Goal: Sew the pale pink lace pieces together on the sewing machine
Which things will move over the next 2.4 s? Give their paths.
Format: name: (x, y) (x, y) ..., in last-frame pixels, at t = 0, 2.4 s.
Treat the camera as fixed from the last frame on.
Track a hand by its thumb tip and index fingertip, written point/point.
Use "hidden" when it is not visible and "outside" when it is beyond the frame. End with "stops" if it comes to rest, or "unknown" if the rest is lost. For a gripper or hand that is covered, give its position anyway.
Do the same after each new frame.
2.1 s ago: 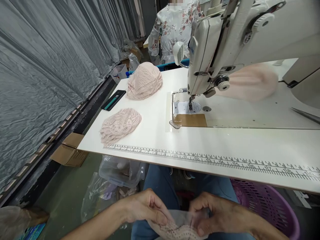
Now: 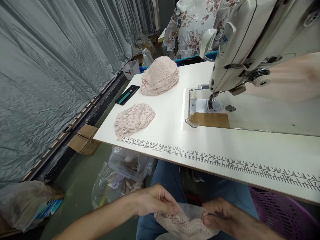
pale pink lace and mesh cup piece: (186, 223) (208, 187)
right hand: (202, 221)/(215, 231) (232, 210)/(207, 160)

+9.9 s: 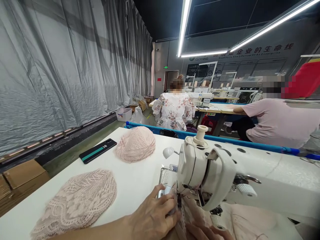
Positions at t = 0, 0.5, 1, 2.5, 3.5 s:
pale pink lace and mesh cup piece: (187, 219) (186, 221) outside hidden hidden
left hand: (179, 221)/(180, 212) (174, 218)/(171, 223) outside unknown

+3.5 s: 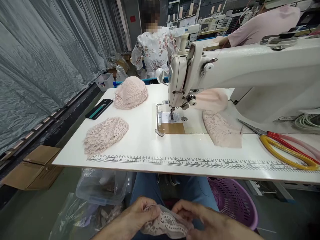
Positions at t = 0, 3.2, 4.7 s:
left hand: (160, 208)/(155, 217) (173, 208)/(171, 220) (166, 223)/(168, 230)
right hand: outside/(175, 223) (173, 211)/(177, 220) (170, 205)/(176, 212)

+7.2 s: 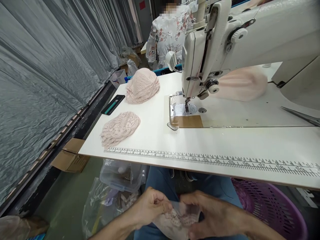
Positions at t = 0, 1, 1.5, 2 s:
pale pink lace and mesh cup piece: (177, 221) (180, 224) stops
left hand: (179, 211)/(173, 219) (175, 234)/(174, 224) (175, 224)/(175, 222) (173, 226)/(170, 223)
right hand: (194, 233)/(186, 222) (195, 226)/(192, 227) (197, 234)/(192, 230) (191, 233)/(191, 231)

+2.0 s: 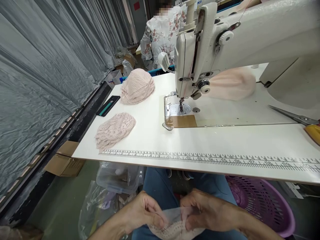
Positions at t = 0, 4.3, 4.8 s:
pale pink lace and mesh cup piece: (176, 225) (216, 215) (218, 224)
left hand: (169, 226)/(167, 223) (224, 212)/(214, 209) (233, 222)/(218, 216)

